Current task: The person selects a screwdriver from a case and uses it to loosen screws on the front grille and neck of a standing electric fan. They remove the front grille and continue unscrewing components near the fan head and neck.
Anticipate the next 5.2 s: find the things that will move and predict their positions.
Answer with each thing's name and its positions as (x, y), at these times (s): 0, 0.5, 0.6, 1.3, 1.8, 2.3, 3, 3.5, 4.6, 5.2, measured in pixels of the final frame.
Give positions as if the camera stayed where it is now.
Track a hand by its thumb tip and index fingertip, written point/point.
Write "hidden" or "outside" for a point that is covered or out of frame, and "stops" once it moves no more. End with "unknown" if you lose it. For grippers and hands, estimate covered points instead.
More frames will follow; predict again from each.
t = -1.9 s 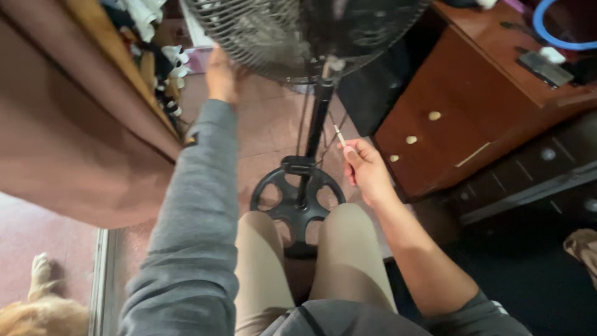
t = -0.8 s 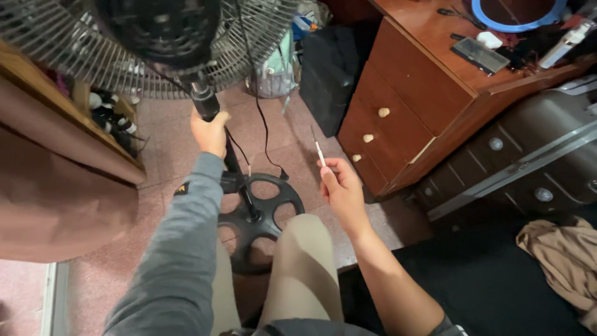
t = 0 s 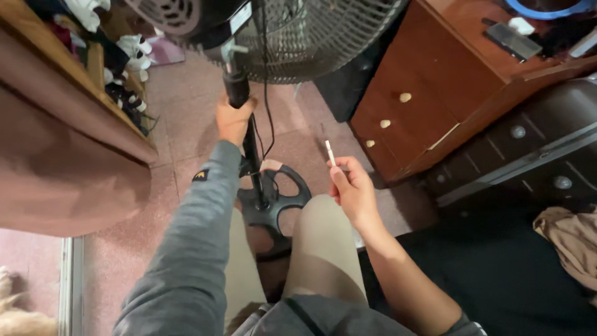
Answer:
black standing fan: (237, 91) (249, 67) (249, 55) (265, 36) (264, 62) (249, 68) (278, 66) (312, 77) (311, 70) (310, 75)
small silver screwdriver: (330, 153) (299, 148) (298, 144) (291, 38) (283, 57) (269, 65) (299, 89) hidden (326, 80) (328, 83)
left hand: (254, 103)/(246, 101) (261, 81)/(250, 85) (262, 65)/(251, 69) (275, 48)/(264, 49) (274, 80)/(253, 81) (263, 92)/(249, 98) (285, 97)/(272, 100) (311, 109)/(293, 98) (289, 86)/(281, 81) (275, 80)/(278, 75)
right hand: (332, 168)/(328, 166) (303, 160)/(300, 160) (301, 155)/(299, 155) (288, 51)/(287, 55) (265, 64)/(269, 64) (251, 73)/(257, 80) (303, 99)/(296, 101) (324, 87)/(313, 83) (317, 74)/(321, 78) (324, 70)/(321, 75)

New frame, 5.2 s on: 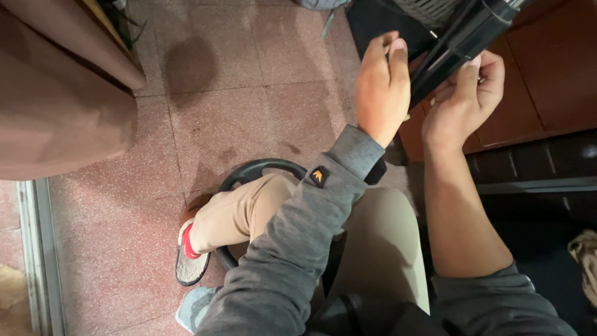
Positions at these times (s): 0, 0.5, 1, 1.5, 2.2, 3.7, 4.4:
black standing fan: (452, 56) (450, 60) (445, 57) (444, 55) (456, 49) (459, 47) (460, 46)
small silver screwdriver: (474, 77) (467, 69) (461, 62) (453, 120) (425, 54) (434, 54) (432, 52)
left hand: (396, 45)/(395, 36) (408, 33)/(400, 13) (405, 31)/(397, 11) (382, 17)/(391, 2) (384, 19)/(392, 3) (383, 14)/(392, 6) (382, 13)/(391, 5)
right hand: (477, 54)/(467, 60) (473, 69)/(459, 67) (483, 60)/(461, 68) (446, 112)/(452, 101) (421, 57)/(428, 61) (435, 56)/(440, 58) (438, 53)/(444, 57)

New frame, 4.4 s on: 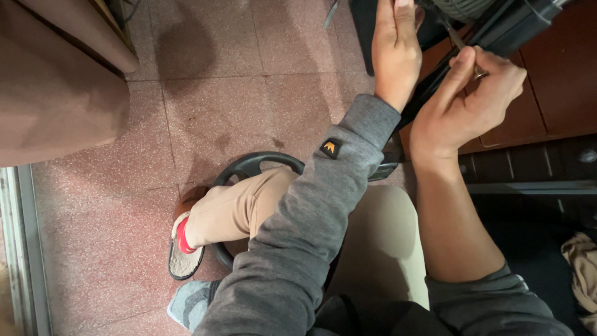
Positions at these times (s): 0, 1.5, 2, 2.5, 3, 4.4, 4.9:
black standing fan: (485, 42) (485, 34) (500, 34) (496, 32) (489, 36) (499, 35) (502, 19)
small silver screwdriver: (462, 47) (464, 40) (469, 44) (471, 37) (477, 29) (464, 48) (468, 28)
left hand: (405, 1)/outside (401, 4)/outside (442, 20)/(454, 11) (441, 17)/(452, 5) outside (454, 13)/(468, 12) (453, 2)/(466, 2)
right hand: (469, 48)/(473, 53) (462, 55)/(470, 48) (463, 54)/(473, 50) (479, 49)/(483, 73) (486, 53)/(503, 63) (457, 84)/(495, 87) (492, 50)/(507, 74)

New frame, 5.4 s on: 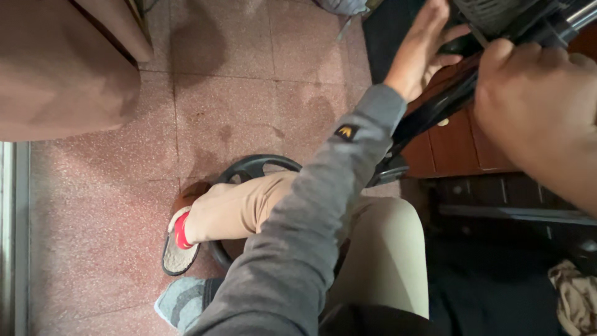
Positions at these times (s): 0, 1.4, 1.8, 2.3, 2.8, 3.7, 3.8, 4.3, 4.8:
black standing fan: (504, 47) (511, 49) (496, 67) (479, 75) (487, 94) (484, 85) (481, 83) (504, 78) (516, 73)
left hand: (439, 17)/outside (445, 17)/(447, 5) (436, 21)/(436, 20) (439, 28)/(435, 30) (456, 25)/(460, 31) (461, 26)/(457, 27) (460, 23)/(457, 26) (462, 13)/(466, 20) (466, 13)/(465, 17)
right hand: (513, 70)/(526, 94) (498, 74)/(508, 76) (470, 77)/(480, 85) (480, 54)/(482, 67) (489, 70)/(465, 73) (483, 77)/(491, 72) (482, 75)/(496, 71) (484, 53)/(474, 61) (480, 67)/(491, 70)

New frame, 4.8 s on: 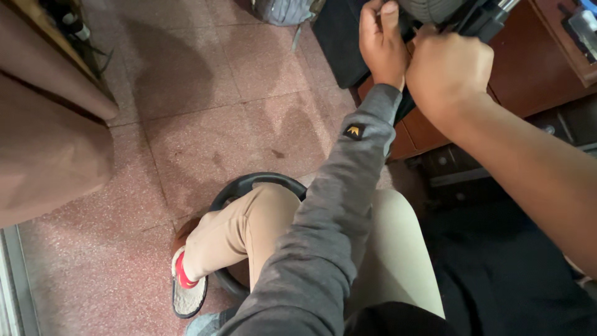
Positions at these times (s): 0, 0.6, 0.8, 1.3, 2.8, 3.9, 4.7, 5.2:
black standing fan: (457, 47) (464, 46) (464, 52) (461, 47) (466, 51) (451, 75) (450, 78) (404, 71)
small silver screwdriver: hidden (419, 37) (421, 46) (415, 40) (421, 47) (424, 89) (472, 108) (465, 120)
left hand: (390, 5)/(392, 7) (392, 11)/(392, 4) (387, 9)/(389, 8) (386, 10)/(386, 10) (383, 7)/(391, 12) (375, 21)/(383, 32) (372, 22)/(380, 29) (340, 19)/(341, 3)
right hand: (421, 51)/(433, 50) (413, 64)/(429, 46) (424, 59)/(419, 40) (417, 52)/(427, 60) (425, 58)/(413, 26) (424, 98)/(428, 92) (458, 122)/(457, 125) (461, 104)/(444, 108)

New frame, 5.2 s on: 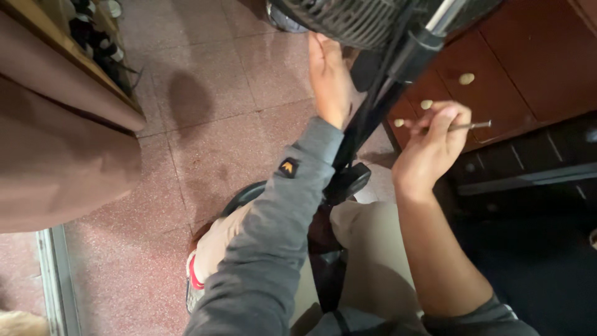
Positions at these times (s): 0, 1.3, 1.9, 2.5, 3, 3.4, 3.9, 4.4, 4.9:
black standing fan: (396, 79) (386, 84) (330, 77) (284, 85) (293, 88) (315, 75) (309, 61) (290, 65) (292, 53)
small silver screwdriver: (457, 127) (385, 116) hidden hidden hidden hidden (300, 105) (259, 57) (264, 55)
left hand: (328, 35)/(331, 19) (341, 45)/(301, 10) (289, 45)/outside (226, 56)/(177, 12) (188, 44)/(169, 11) (218, 34)/(202, 5) (227, 38)/(216, 17) (258, 33)/(253, 22) (257, 32)/(255, 20)
right hand: (451, 110)/(435, 115) (335, 130)/(359, 110) (297, 124)/(303, 115) (263, 129)/(265, 120) (271, 136)/(273, 122) (289, 127)/(288, 123) (313, 122)/(316, 120) (264, 68)/(266, 58) (269, 68)/(272, 56)

